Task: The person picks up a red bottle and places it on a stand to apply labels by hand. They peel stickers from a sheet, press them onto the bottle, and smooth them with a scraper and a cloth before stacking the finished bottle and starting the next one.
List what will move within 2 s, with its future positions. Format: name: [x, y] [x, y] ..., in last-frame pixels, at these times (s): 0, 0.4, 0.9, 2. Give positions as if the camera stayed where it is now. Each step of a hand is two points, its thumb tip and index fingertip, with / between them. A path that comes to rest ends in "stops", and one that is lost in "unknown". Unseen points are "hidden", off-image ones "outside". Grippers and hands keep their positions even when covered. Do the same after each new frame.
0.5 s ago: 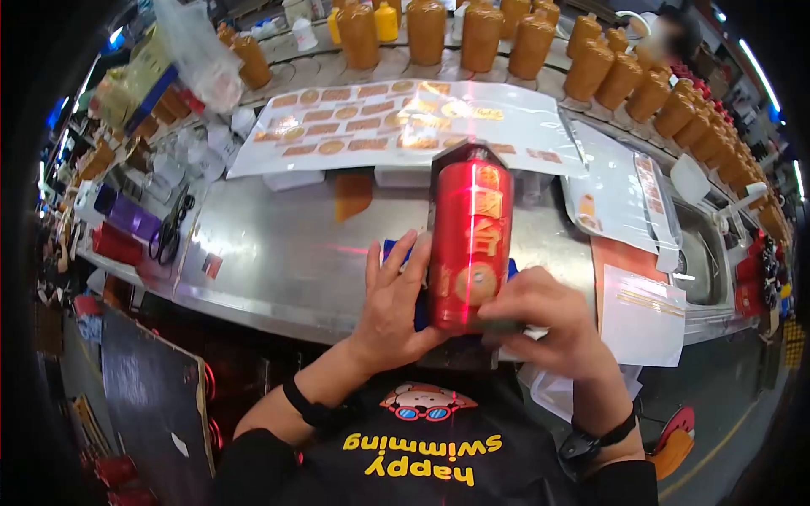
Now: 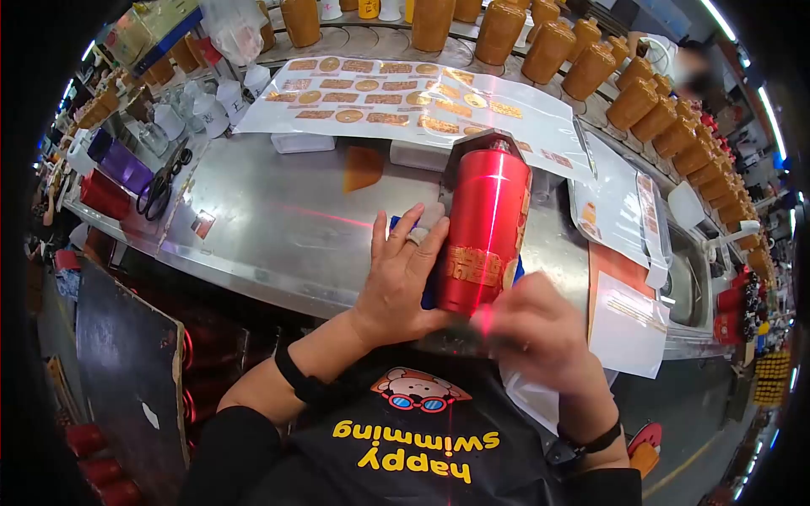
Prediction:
dark green scraper: [471, 331] [464, 319] [457, 328] [529, 292]
right hand: [486, 343]/[481, 321] [491, 331]/[480, 311] [477, 339]/[467, 322] [537, 283]/[543, 271]

